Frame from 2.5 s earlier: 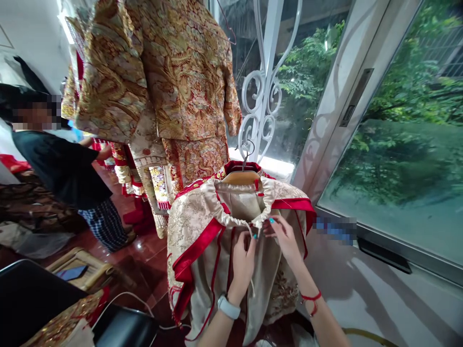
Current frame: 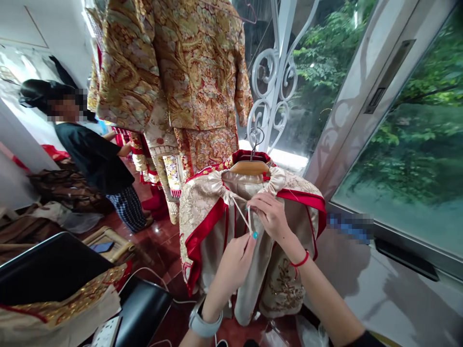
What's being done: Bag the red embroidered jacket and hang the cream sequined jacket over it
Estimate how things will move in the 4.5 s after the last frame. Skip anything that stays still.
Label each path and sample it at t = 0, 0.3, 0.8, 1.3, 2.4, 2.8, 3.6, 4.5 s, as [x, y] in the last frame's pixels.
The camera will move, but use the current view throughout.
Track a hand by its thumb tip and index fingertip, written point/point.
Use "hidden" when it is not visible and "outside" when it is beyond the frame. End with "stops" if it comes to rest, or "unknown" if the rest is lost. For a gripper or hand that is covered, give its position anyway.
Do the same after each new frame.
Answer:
cream drawstring skirt with red trim: [247, 241] [248, 243] [246, 250] [247, 251] [248, 248] stops
left hand: [256, 235]/[249, 253] [258, 235]/[254, 255] [228, 221]/[235, 225] [255, 195]/[259, 201] [133, 256]/[121, 250] [203, 233]/[196, 213] [247, 209]/[247, 211] [227, 205]/[232, 201]
right hand: [251, 204]/[242, 208] [242, 214]/[231, 208] [252, 211]/[240, 212] [263, 202]/[250, 204] [283, 200]/[280, 204] [276, 207]/[270, 201] [266, 205]/[263, 213] [272, 204]/[267, 203]

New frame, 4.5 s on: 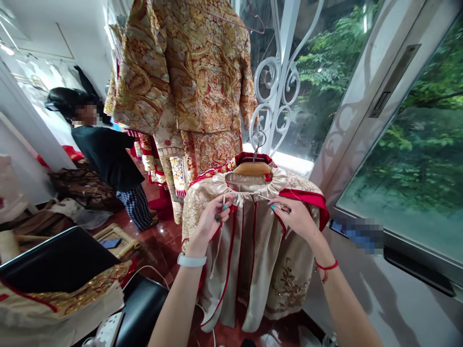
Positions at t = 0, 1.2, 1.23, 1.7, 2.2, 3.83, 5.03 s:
cream drawstring skirt with red trim: [250, 246] [248, 243] [248, 243] [248, 246] [247, 245] [246, 240] [235, 250]
left hand: [228, 204]/[233, 200] [248, 194]/[254, 192] [249, 194]/[253, 193] [235, 198]/[237, 201] [236, 201]/[233, 204] [190, 184]/[192, 188] [175, 201]/[172, 207]
right hand: [273, 205]/[268, 204] [252, 192]/[247, 195] [252, 192]/[248, 195] [277, 188]/[273, 194] [281, 189]/[279, 196] [316, 202]/[303, 188] [249, 172]/[252, 163]

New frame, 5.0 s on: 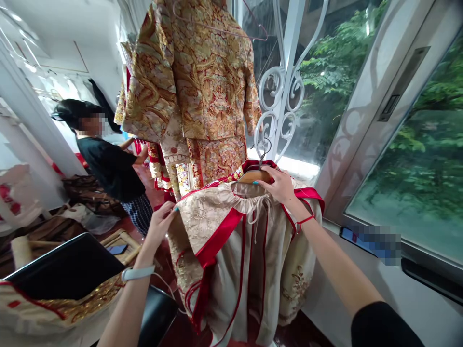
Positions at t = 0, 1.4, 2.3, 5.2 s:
cream drawstring skirt with red trim: [242, 260] [251, 258] [249, 254] [240, 236]
left hand: [182, 209]/[179, 215] [206, 202]/[208, 181] [201, 180]/[197, 181] unknown
right hand: [255, 179]/[258, 169] [325, 212]/[324, 199] [323, 188]/[318, 190] unknown

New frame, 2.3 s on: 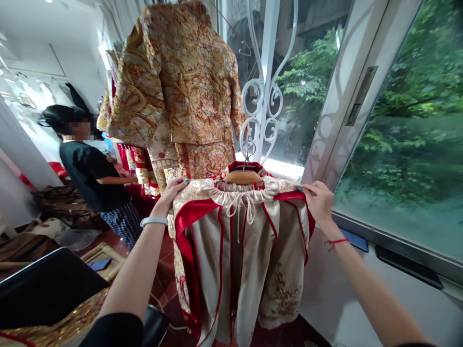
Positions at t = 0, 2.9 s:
cream drawstring skirt with red trim: [240, 255] [232, 238]

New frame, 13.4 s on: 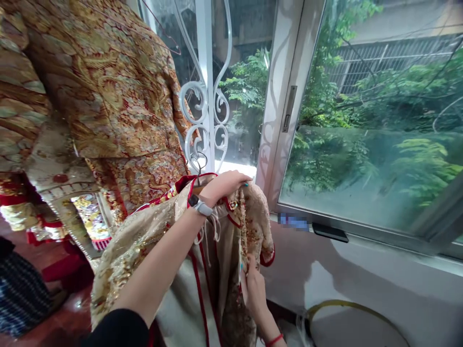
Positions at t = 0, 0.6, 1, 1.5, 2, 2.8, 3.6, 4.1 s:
cream sequined jacket: [192, 241] [200, 230] [191, 242] [193, 245] [202, 268] [195, 251] [190, 263] [195, 252]
left hand: [243, 185]/[250, 185] [151, 260]/[136, 237] [155, 266]/[158, 239] [158, 312]/[136, 311] [210, 328]/[208, 292] outside unknown

